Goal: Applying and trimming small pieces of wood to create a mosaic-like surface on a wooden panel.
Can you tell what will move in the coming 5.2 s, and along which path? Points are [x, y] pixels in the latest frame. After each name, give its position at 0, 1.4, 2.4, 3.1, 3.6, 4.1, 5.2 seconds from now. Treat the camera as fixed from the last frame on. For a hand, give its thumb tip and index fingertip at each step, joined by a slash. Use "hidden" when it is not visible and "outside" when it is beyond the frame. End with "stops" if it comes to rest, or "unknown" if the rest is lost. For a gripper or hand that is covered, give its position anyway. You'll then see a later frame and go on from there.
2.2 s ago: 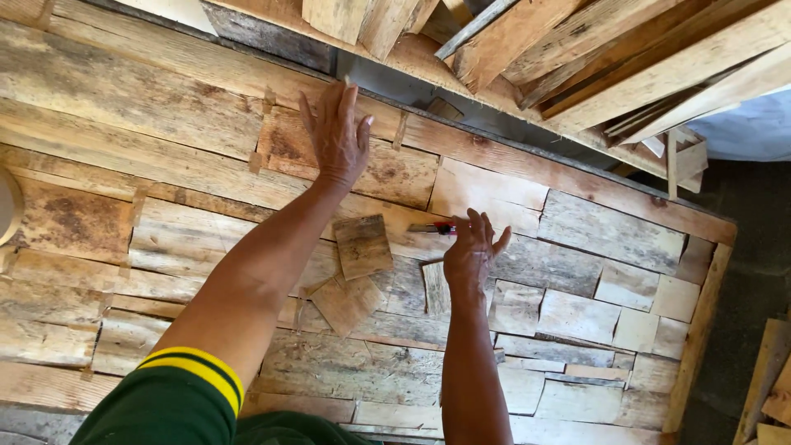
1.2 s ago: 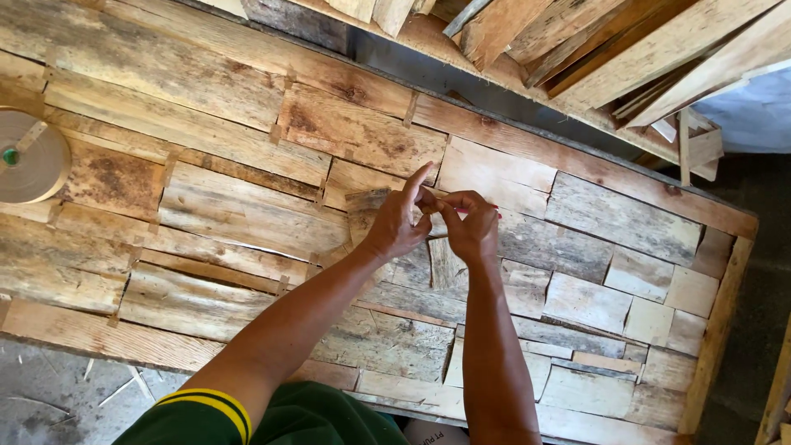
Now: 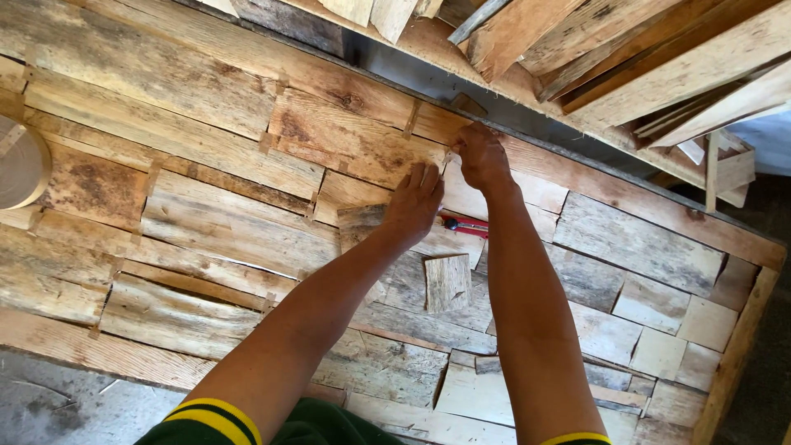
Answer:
red utility knife: [465, 225] [465, 225] [465, 225] [463, 233] [310, 327] [210, 323] [126, 313]
gray-stained square wood piece: [358, 225] [358, 225] [358, 225] [392, 289] [404, 258] stops
left hand: [438, 206]/[438, 174] [429, 208]/[436, 182] [433, 196]/[440, 177] [413, 296]/[402, 254] [217, 343]/[217, 343] outside outside
right hand: [453, 149]/[455, 146] [444, 145]/[450, 142] [448, 161]/[471, 130] [468, 243]/[471, 230] [323, 328]/[324, 312] [230, 328]/[233, 309] [162, 317]/[150, 296]

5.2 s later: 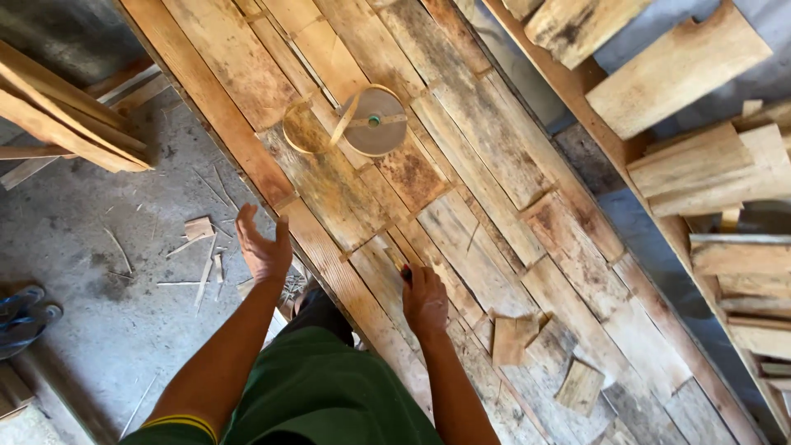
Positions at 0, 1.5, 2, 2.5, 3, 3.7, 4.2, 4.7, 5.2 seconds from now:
red utility knife: [405, 271] [402, 267] [394, 242] [422, 290] [437, 328] [443, 323] [447, 306] [423, 226] [413, 187]
yellow cup with sponge: hidden hidden outside [508, 127] [550, 148] [552, 160] [534, 155] stops
long strip of brown paper tape: hidden hidden hidden hidden hidden hidden [370, 127] [396, 137] [387, 145]
right hand: [405, 283]/[411, 266] [391, 257]/[400, 239] [388, 230]/[397, 218] [426, 291]/[441, 278] [447, 335]/[466, 325] [453, 332]/[471, 320] [450, 312]/[467, 297] [420, 225]/[432, 211] [419, 178]/[415, 162]

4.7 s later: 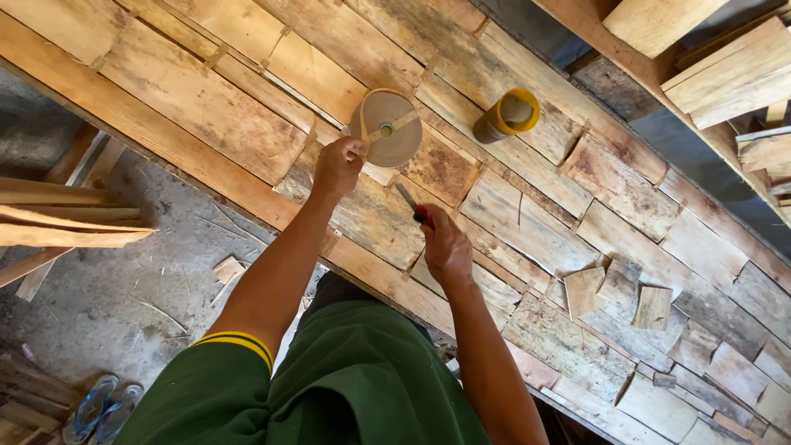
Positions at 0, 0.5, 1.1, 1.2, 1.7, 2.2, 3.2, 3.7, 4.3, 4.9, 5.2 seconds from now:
red utility knife: [419, 213] [393, 176] [439, 228] [458, 249] [500, 272] [475, 255] stops
long strip of brown paper tape: [361, 138] [356, 152] [315, 134] [326, 162] [454, 258] [488, 269] [496, 104] [490, 102] [556, 131] [519, 122] [498, 109]
left hand: [362, 155]/[365, 146] [365, 162]/[373, 146] [335, 171]/[326, 136] [335, 168]/[329, 153] [462, 214]/[465, 196] [487, 220]/[488, 206] [504, 110]/[463, 99] [494, 105]/[452, 99] [486, 96]/[453, 101] [494, 97]/[489, 102] [485, 99]/[478, 113]
right hand: [420, 225]/[427, 207] [401, 176]/[391, 161] [445, 233]/[442, 224] [468, 253]/[464, 242] [477, 261]/[477, 246] [487, 272]/[471, 275] [506, 115]/[517, 117] [513, 126]/[526, 122] [564, 138]/[579, 128] [552, 130]/[562, 111] [514, 138]/[541, 102]

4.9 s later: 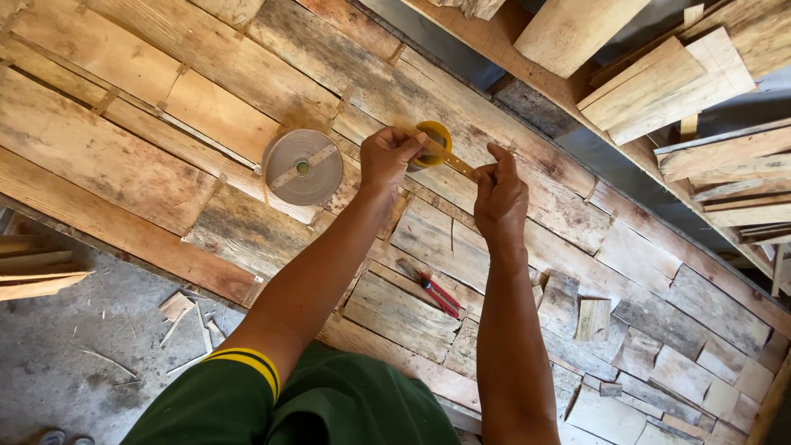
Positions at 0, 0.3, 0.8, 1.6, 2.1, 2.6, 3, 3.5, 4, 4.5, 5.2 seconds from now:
red utility knife: [433, 290] [433, 290] [433, 290] [433, 290] [430, 270] [445, 276] [473, 279] stops
long strip of brown paper tape: [450, 158] [432, 140] [421, 137] [312, 94] [246, 217] [416, 232] [482, 271] [529, 265] [528, 229] stops
left hand: [422, 133]/[419, 136] [417, 131]/[412, 145] [412, 131]/[406, 145] [260, 75]/[249, 101] [224, 164]/[203, 169] [411, 244]/[407, 244] [475, 276]/[472, 278] [527, 264]/[522, 269] [523, 236]/[521, 242] stops
right hand: [482, 168]/[490, 147] [448, 174]/[471, 136] [410, 182]/[427, 130] [413, 182]/[432, 130] [430, 279]/[444, 255] [451, 292]/[457, 282] [494, 291]/[500, 283] [545, 263]/[555, 245] [541, 224]/[554, 210] [536, 219]/[548, 205] [536, 216]/[554, 205]

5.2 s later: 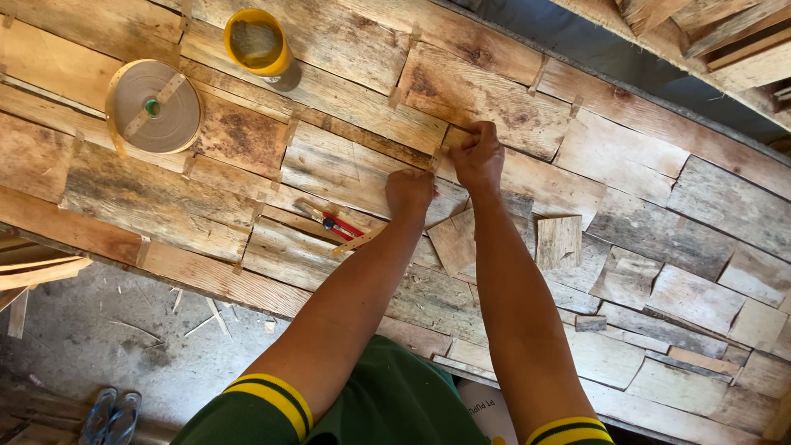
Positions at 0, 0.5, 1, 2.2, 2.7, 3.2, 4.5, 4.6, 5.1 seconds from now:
red utility knife: [334, 224] [334, 224] [334, 224] [311, 229] [310, 228] [289, 250] [451, 266] [459, 235] [461, 189]
long strip of brown paper tape: [436, 161] [433, 162] [431, 166] [417, 175] stops
left hand: [432, 172]/[431, 185] [421, 156]/[429, 177] [407, 150]/[423, 173] [421, 168]/[420, 174] [419, 163]/[419, 169] [419, 175]/[417, 179] [416, 176]/[413, 178] stops
right hand: [446, 148]/[468, 130] [436, 160]/[464, 130] [440, 174]/[462, 136] [323, 221]/[327, 240] [313, 241]/[311, 214] [302, 253]/[301, 237] [445, 270]/[446, 259] [455, 241]/[460, 228] [452, 193]/[452, 175]

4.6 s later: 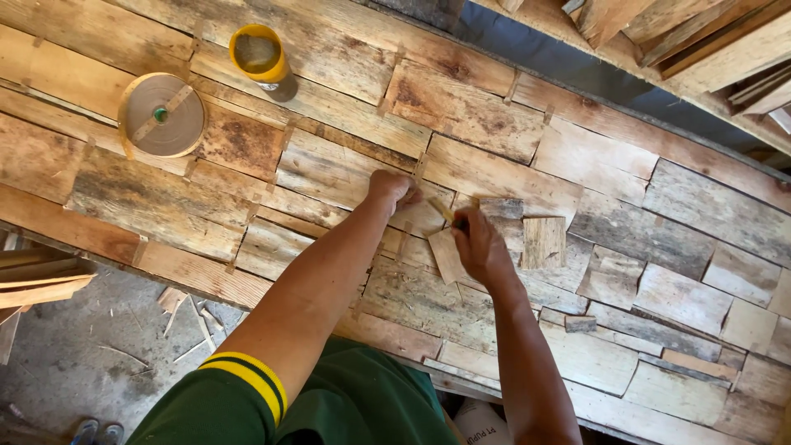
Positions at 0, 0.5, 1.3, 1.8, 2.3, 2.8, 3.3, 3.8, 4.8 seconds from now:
red utility knife: [454, 219] [454, 183] [452, 184] [465, 157] [459, 130] [440, 119] [432, 118] [448, 110] [445, 149]
long strip of brown paper tape: [410, 188] [412, 180] [419, 177] [438, 164] [437, 151] [431, 142] [430, 143] [428, 140] [420, 167]
left hand: [415, 183]/[414, 184] [416, 178]/[409, 179] [419, 175]/[421, 179] [438, 167]/[439, 168] [435, 153]/[433, 158] [427, 142]/[427, 154] [428, 141]/[426, 154] [428, 142]/[426, 155] [424, 153]/[425, 154]
right hand: [451, 230]/[456, 218] [448, 191]/[448, 173] [446, 188]/[442, 172] [446, 165]/[457, 142] [444, 139]/[453, 124] [436, 127]/[443, 108] [432, 126]/[439, 109] [429, 129]/[453, 105] [449, 146]/[449, 139]

